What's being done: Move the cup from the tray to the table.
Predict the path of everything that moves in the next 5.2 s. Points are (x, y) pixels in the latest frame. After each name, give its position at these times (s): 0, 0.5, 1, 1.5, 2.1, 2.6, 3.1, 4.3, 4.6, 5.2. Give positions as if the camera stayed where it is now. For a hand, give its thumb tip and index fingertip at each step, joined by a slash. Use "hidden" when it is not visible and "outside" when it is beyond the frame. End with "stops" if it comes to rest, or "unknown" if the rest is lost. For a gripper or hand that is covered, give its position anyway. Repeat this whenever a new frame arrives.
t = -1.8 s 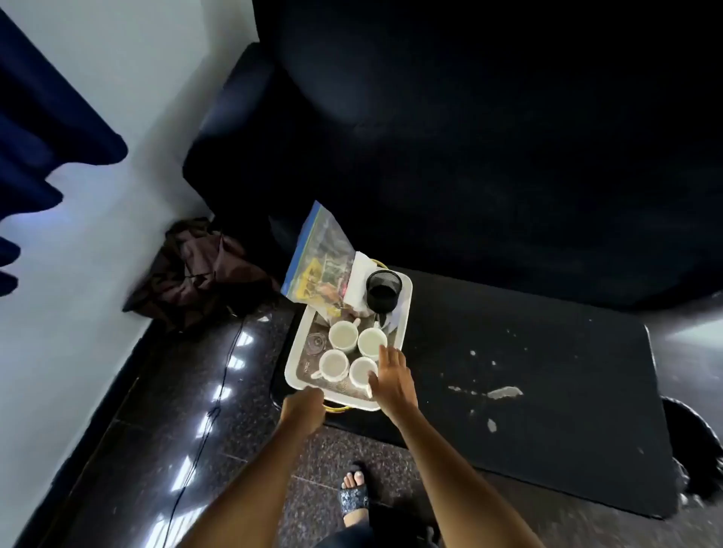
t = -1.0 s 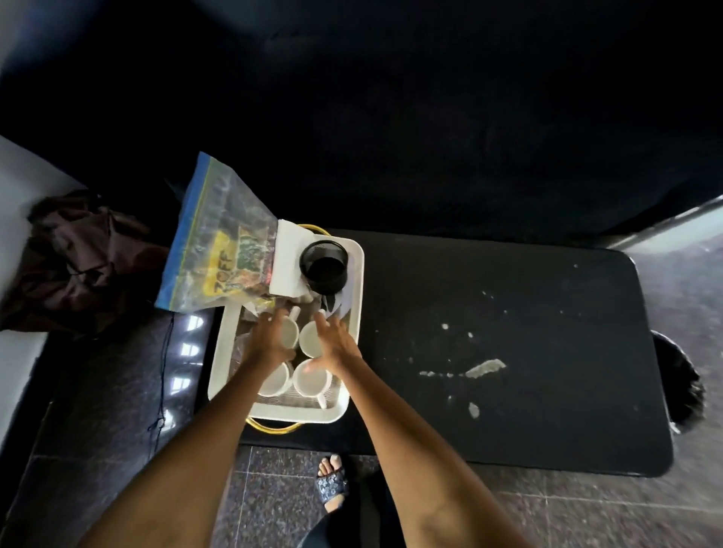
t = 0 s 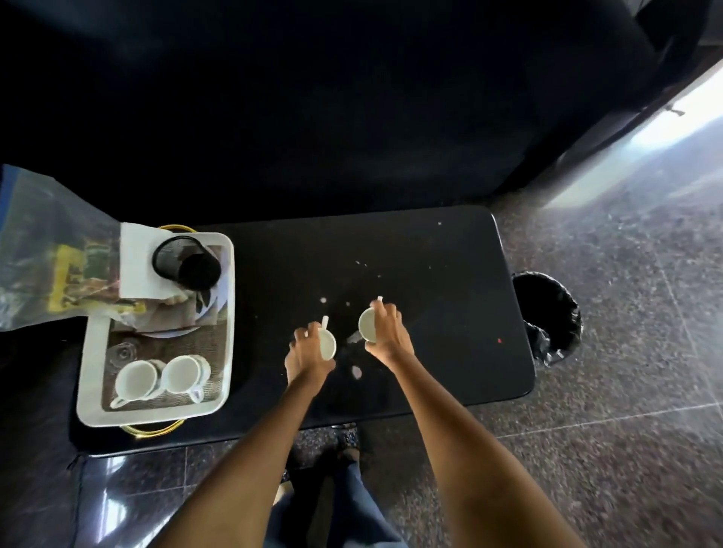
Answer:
white mug: (323, 343) (319, 327) (319, 327) (319, 327) (319, 327) (319, 327) (319, 327) (322, 327) (322, 332) (320, 340)
white mug: (371, 324) (381, 324) (381, 324) (381, 324) (381, 324) (381, 324) (381, 324) (382, 323) (378, 330) (384, 337)
white scalloped cup: (138, 381) (138, 381) (138, 381) (143, 385) (306, 392) (334, 378) (331, 381) (321, 390) stops
white scalloped cup: (184, 374) (184, 374) (184, 374) (179, 378) (358, 381) (389, 379) (387, 381) (387, 389) stops
left hand: (332, 365)/(317, 331) (335, 344)/(300, 304) (138, 389)/(139, 344) (163, 403)/(128, 365) (322, 405)/(291, 379) (351, 391)/(317, 369) (333, 402)/(323, 361) (327, 344)/(312, 305) (328, 350)/(312, 313) (336, 363)/(295, 329)
right hand: (371, 343)/(375, 303) (360, 341)/(372, 293) (185, 390)/(188, 345) (173, 403)/(185, 354) (351, 403)/(367, 365) (385, 398)/(395, 363) (385, 405)/(395, 363) (370, 334)/(393, 308) (369, 348)/(387, 317) (379, 358)/(412, 323)

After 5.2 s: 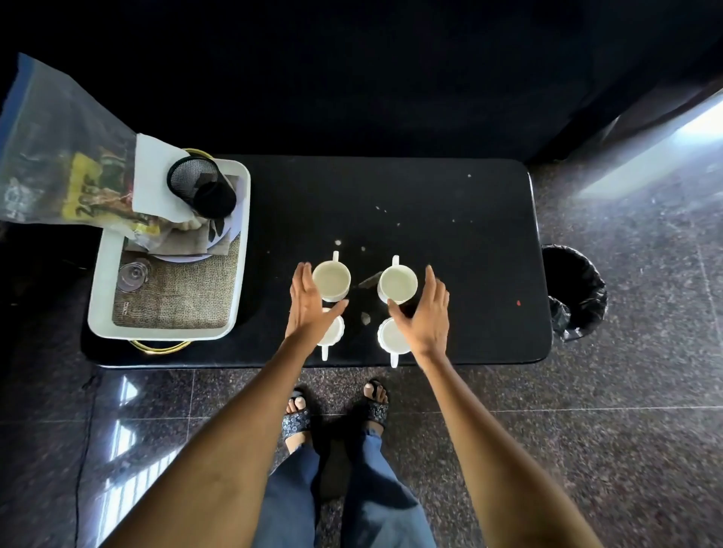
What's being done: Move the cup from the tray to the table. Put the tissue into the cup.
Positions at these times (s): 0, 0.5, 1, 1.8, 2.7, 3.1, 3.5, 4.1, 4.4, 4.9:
black mesh cup: (201, 188) (201, 188) (201, 188) (201, 188) (190, 182) (179, 232) (186, 242) (186, 242) (186, 242) (178, 242)
white tissue: (154, 177) (154, 177) (154, 177) (154, 177) (154, 177) (154, 177) (154, 177) (198, 195) (208, 180) (116, 236)
left hand: (346, 303)/(307, 264) (340, 346)/(318, 311) (353, 350)/(318, 311) (235, 293)/(210, 282) (171, 247)/(158, 234) (191, 263)/(167, 244) (190, 298)/(162, 274) (170, 285)/(152, 261) (149, 279)/(143, 261) (86, 216)/(120, 223)
right hand: (390, 302)/(429, 270) (381, 348)/(407, 323) (378, 351)/(408, 323) (250, 295)/(264, 263) (175, 198)/(191, 144) (165, 254)/(177, 194) (185, 218)/(215, 191) (207, 196)/(226, 202) (206, 176)/(218, 178) (113, 212)/(106, 202)

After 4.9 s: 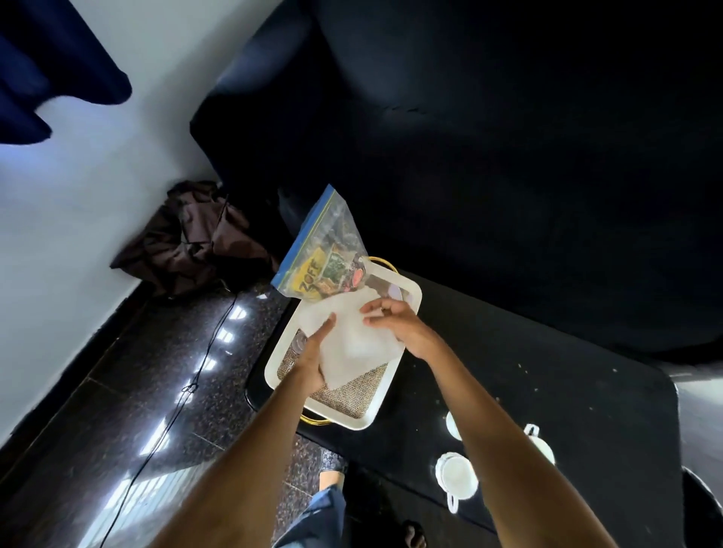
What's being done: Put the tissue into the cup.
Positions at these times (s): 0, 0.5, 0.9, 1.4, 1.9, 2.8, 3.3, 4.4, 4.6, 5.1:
black mesh cup: (365, 341) (363, 341) (399, 342) (630, 487) (658, 526) (648, 489) stops
white tissue: (350, 337) (307, 378) (331, 366) (564, 464) (601, 510) (637, 499) (648, 487) (713, 485) (695, 486) (679, 489)
left hand: (341, 318)/(349, 323) (305, 369)/(294, 366) (331, 356)/(320, 355) (572, 460)/(553, 450) (617, 504)/(598, 491) (660, 493)/(638, 484) (649, 484)/(634, 475) outside/(710, 464) (713, 484)/(704, 468) (707, 488)/(694, 461)
right hand: (362, 323)/(360, 313) (354, 362)/(380, 319) (386, 358)/(419, 321) (624, 513)/(682, 485) outside/(717, 531) (701, 482)/(655, 474) (696, 501)/(695, 492) outside outside outside

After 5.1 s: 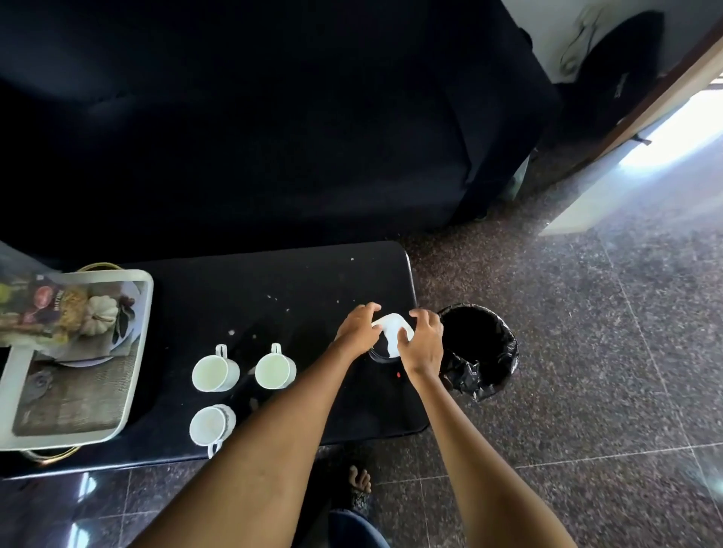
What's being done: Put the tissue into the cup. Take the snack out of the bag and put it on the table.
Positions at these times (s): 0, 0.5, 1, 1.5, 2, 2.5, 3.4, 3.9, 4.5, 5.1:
clear zip bag with blue seal: (34, 303) (34, 303) (34, 303) (34, 303) (22, 288) (64, 297) (69, 312) (74, 320) (82, 319) (89, 312)
bunch of snack packets: (41, 310) (41, 310) (41, 310) (41, 310) (43, 315) (71, 333) (55, 330) (64, 332) (76, 298) (83, 298)
left hand: (379, 324)/(377, 306) (334, 310)/(336, 295) (85, 358)/(100, 343) outside outside outside outside outside outside outside
right hand: (402, 328)/(411, 313) (344, 302)/(343, 293) (119, 344)/(126, 325) outside outside outside outside outside outside outside

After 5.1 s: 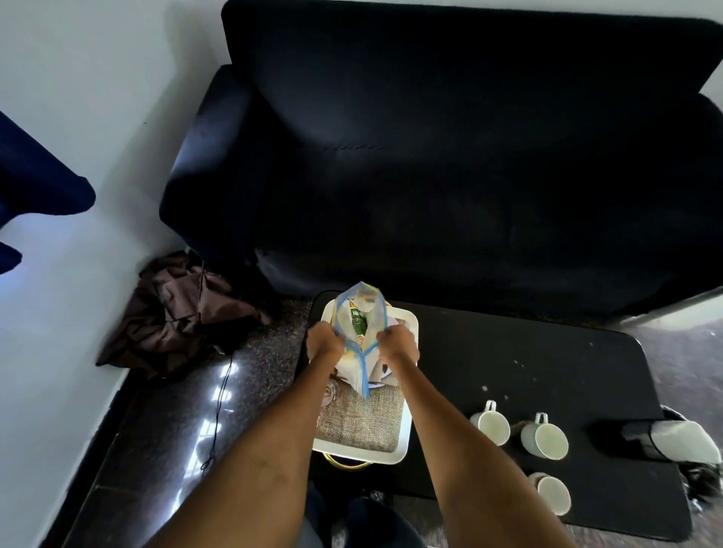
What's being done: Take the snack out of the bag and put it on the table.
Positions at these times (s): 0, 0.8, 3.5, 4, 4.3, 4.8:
clear zip bag with blue seal: (361, 337) (358, 333) (413, 392) (409, 397) (347, 371) (363, 381)
bunch of snack packets: (358, 323) (356, 329) (384, 377) (414, 380) (435, 383) (465, 357)
left hand: (340, 336)/(336, 339) (329, 344)/(320, 347) (378, 352)/(378, 359) (359, 338)/(366, 351) (288, 337)/(288, 340) (301, 349)/(313, 355)
right hand: (385, 336)/(382, 341) (393, 353)/(402, 354) (404, 393)/(394, 388) unknown

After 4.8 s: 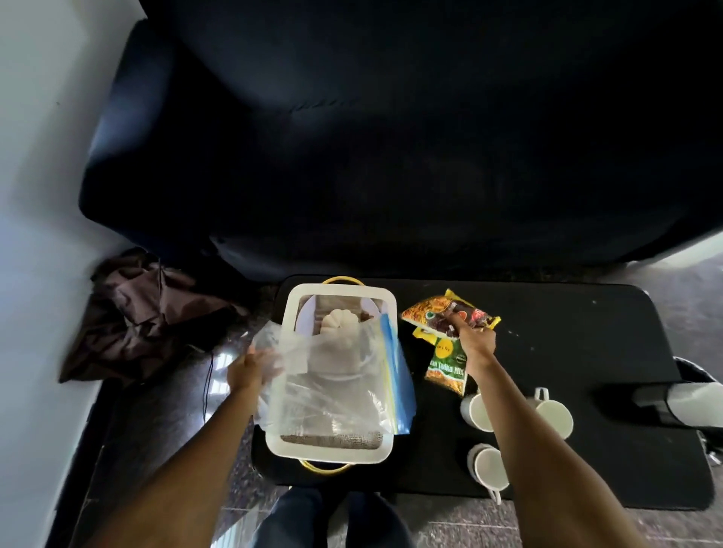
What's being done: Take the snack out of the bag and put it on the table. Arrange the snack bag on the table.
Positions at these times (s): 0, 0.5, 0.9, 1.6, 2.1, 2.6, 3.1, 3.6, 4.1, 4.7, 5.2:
clear zip bag with blue seal: (333, 379) (356, 385) (358, 424) (566, 492) outside outside outside outside outside hidden hidden
bunch of snack packets: (450, 336) (435, 337) (428, 341) stops
left hand: (256, 351)/(272, 355) (279, 352)/(297, 360) (293, 363)/(307, 369) (589, 456)/(586, 480) outside/(701, 439) outside outside/(718, 419) outside outside outside (452, 480)/(460, 465)
right hand: (444, 311)/(468, 326) (428, 339)/(443, 347) (416, 342)/(420, 345) (555, 436)/(533, 437) outside outside outside outside outside outside/(614, 530) (503, 401)/(497, 392)

